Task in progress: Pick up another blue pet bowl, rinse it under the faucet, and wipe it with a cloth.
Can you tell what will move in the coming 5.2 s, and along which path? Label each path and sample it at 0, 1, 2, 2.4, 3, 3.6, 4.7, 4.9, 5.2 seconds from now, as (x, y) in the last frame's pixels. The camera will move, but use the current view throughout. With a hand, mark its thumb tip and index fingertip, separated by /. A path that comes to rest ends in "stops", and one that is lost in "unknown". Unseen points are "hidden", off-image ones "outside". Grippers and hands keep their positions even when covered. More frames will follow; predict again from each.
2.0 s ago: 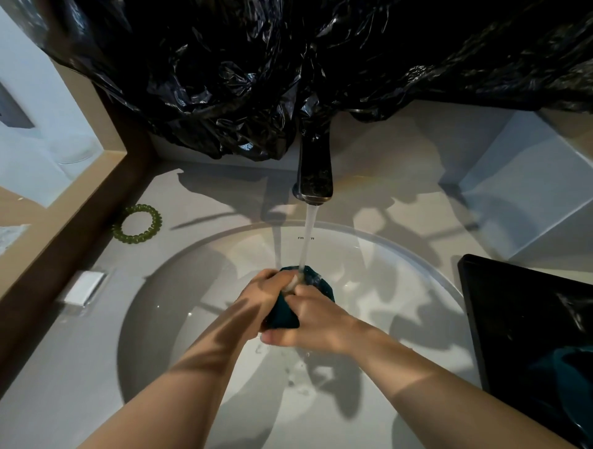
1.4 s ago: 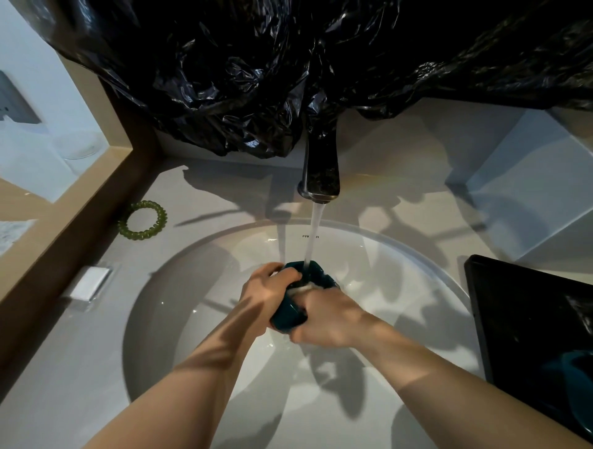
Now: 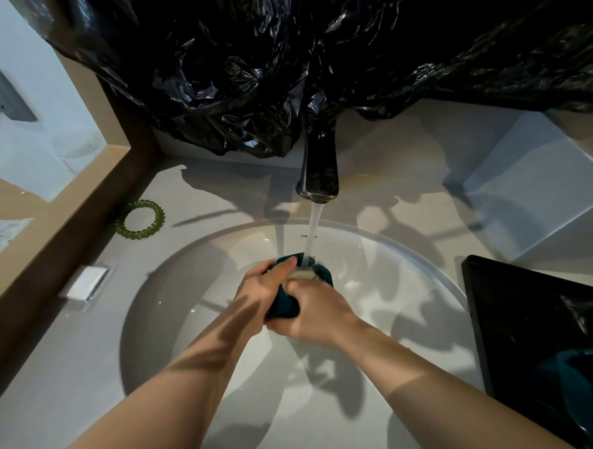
teal faceted pet bowl: (296, 286) (310, 293) (302, 306) (301, 299) (300, 286) (302, 304) (301, 295) (300, 293) (296, 264)
cream spotted cloth: (302, 275) (338, 320) (308, 274) (324, 314) (325, 325) (328, 328) (276, 255) (317, 340) (302, 328)
left hand: (298, 257)/(296, 264) (289, 251)/(300, 288) (301, 250)/(314, 271) (300, 244)/(314, 262) (287, 238)/(305, 247) (300, 256)/(311, 264) (281, 253)/(300, 259) (293, 243)/(308, 252) (267, 228)/(295, 238)
right hand: (263, 318)/(279, 304) (297, 272)/(308, 292) (310, 237)/(307, 254) (303, 241)/(287, 247) (319, 232)/(294, 248) (306, 242)/(290, 251) (270, 263)/(270, 231) (303, 228)/(286, 243) (323, 262)/(304, 263)

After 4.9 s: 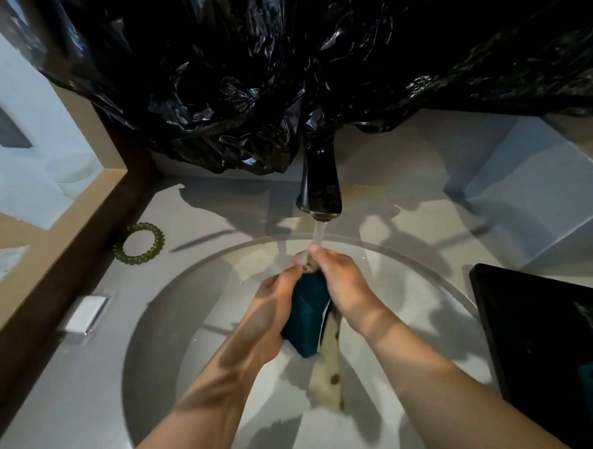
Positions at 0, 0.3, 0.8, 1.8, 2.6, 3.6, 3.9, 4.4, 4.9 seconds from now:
teal faceted pet bowl: (307, 312) (300, 282) (313, 316) (311, 284) (281, 291) (307, 306) (304, 304) (295, 297) (299, 286)
cream spotted cloth: (327, 361) (310, 348) (335, 340) (303, 363) (289, 281) (324, 338) (333, 336) (312, 306) (346, 294)
left hand: (297, 261)/(312, 268) (269, 246)/(298, 254) (307, 263)/(321, 269) (273, 256)/(307, 260) (263, 264)/(296, 274) (298, 260)/(318, 273) (286, 273)/(304, 283) (306, 259)/(331, 276) (290, 259)/(316, 267)
right hand: (306, 245)/(290, 260) (328, 278)/(308, 279) (307, 258)/(291, 252) (345, 272)/(311, 268) (277, 313)/(257, 280) (329, 250)/(304, 263) (337, 261)/(305, 281) (308, 260)/(317, 285) (374, 219)/(361, 228)

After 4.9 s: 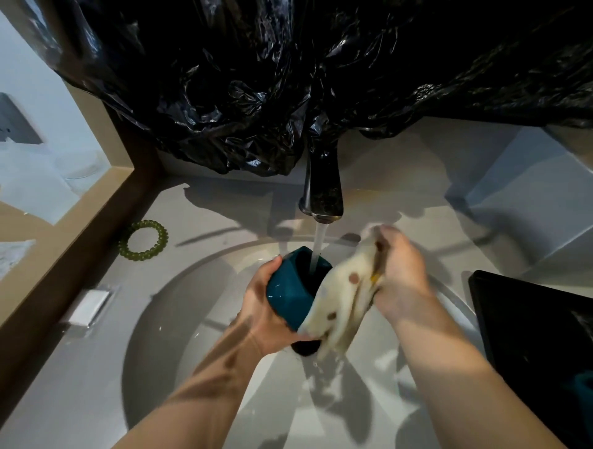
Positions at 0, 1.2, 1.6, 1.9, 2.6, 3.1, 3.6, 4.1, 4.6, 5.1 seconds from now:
teal faceted pet bowl: (299, 287) (300, 296) (300, 304) (293, 296) (296, 298) (290, 289) (299, 298) (305, 305) (304, 305) (300, 308)
cream spotted cloth: (345, 296) (320, 275) (326, 277) (319, 291) (320, 343) (321, 305) (317, 290) (323, 274) (326, 279) (322, 323)
left hand: (291, 260)/(316, 269) (294, 264)/(320, 279) (305, 270)/(329, 290) (289, 262)/(314, 282) (292, 267)/(317, 287) (280, 258)/(309, 273) (295, 267)/(318, 287) (306, 272)/(317, 289) (306, 271)/(322, 289) (301, 269)/(319, 294)
right hand: (375, 223)/(362, 232) (305, 278)/(302, 298) (288, 299)/(277, 283) (286, 297)/(295, 326) (289, 295)/(278, 302) (313, 274)/(304, 285) (311, 279)/(307, 287) (311, 279)/(294, 281) (321, 304)/(308, 304) (313, 315)/(294, 319)

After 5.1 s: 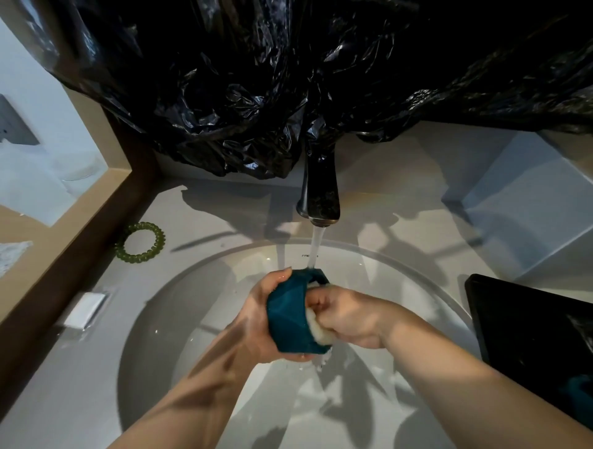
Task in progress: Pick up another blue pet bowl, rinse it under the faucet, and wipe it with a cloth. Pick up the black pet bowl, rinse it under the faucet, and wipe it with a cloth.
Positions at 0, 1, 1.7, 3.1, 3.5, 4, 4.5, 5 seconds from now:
teal faceted pet bowl: (297, 311) (296, 302) (316, 302) (284, 305) (290, 308) (347, 310) outside outside
cream spotted cloth: (319, 326) (350, 321) (356, 350) (355, 364) (380, 355) (420, 342) outside outside
left hand: (298, 272)/(316, 297) (285, 271)/(305, 286) (304, 305)/(305, 302) (280, 309)/(284, 263) (247, 359)/(265, 300) (339, 281)/(330, 286) (591, 252)/(568, 265) outside
right hand: (310, 319)/(291, 322) (352, 288)/(349, 294) (355, 273)/(351, 287) (340, 332)/(348, 337) (362, 332)/(363, 336) (408, 279)/(425, 310) outside outside

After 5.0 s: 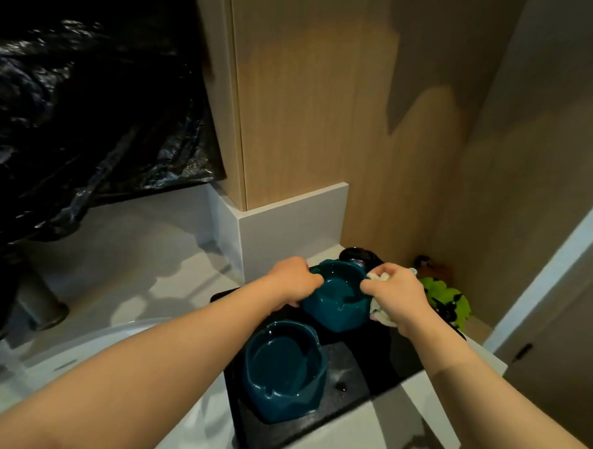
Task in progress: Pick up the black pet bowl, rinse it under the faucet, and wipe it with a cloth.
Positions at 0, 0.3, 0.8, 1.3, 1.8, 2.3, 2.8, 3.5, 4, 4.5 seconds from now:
teal faceted pet bowl: (337, 295) (355, 334) (352, 342) (352, 342) (352, 342) (352, 342) hidden hidden hidden hidden
cream spotted cloth: (383, 305) (400, 342) (405, 313) (381, 286) (281, 296) (102, 442) (116, 410) (133, 418) (129, 412) (92, 424)
small black pet bowl: (359, 259) (359, 259) (359, 259) (354, 263) (231, 273) (34, 422) (58, 415) (36, 430) (67, 419) (42, 429)
left hand: (316, 276)/(311, 281) (330, 314)/(325, 298) (337, 273)/(331, 278) (338, 259)/(335, 257) (211, 274)/(207, 269) (15, 422)/(4, 422) (42, 425)/(33, 420) (51, 446)/(36, 435) (56, 425)/(52, 422) (53, 418)/(33, 418)
right hand: (360, 282)/(363, 276) (377, 323)/(383, 316) (390, 280)/(398, 292) (369, 256)/(367, 261) (252, 258)/(264, 265) (72, 401)/(70, 416) (110, 397)/(124, 377) (124, 405)/(145, 396) (125, 380)/(127, 388) (95, 381)/(95, 385)

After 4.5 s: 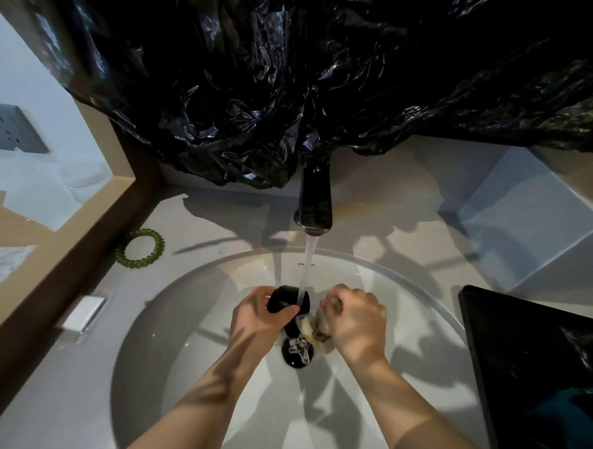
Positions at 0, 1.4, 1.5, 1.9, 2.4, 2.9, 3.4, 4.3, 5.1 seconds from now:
cream spotted cloth: (317, 329) (324, 347) (314, 341) (300, 322) (292, 353) (300, 368) (311, 337) (307, 314) (302, 353)
small black pet bowl: (288, 308) (307, 325) (299, 318) (302, 338) (299, 311) (302, 310) (308, 339) (297, 298) (300, 312)
left hand: (294, 304)/(283, 294) (297, 311)/(301, 298) (290, 304)/(292, 291) (300, 320)/(303, 311) (285, 297)/(284, 282) (287, 302)/(290, 283) (303, 320)/(308, 308) (295, 303)/(287, 275) (289, 310)/(290, 279)
right hand: (328, 295)/(325, 297) (314, 306)/(312, 291) (310, 313)/(310, 321) (311, 301)/(300, 311) (299, 322)/(291, 318) (298, 319)/(289, 324) (318, 314)/(308, 310) (292, 297)/(290, 318) (302, 323)/(291, 330)

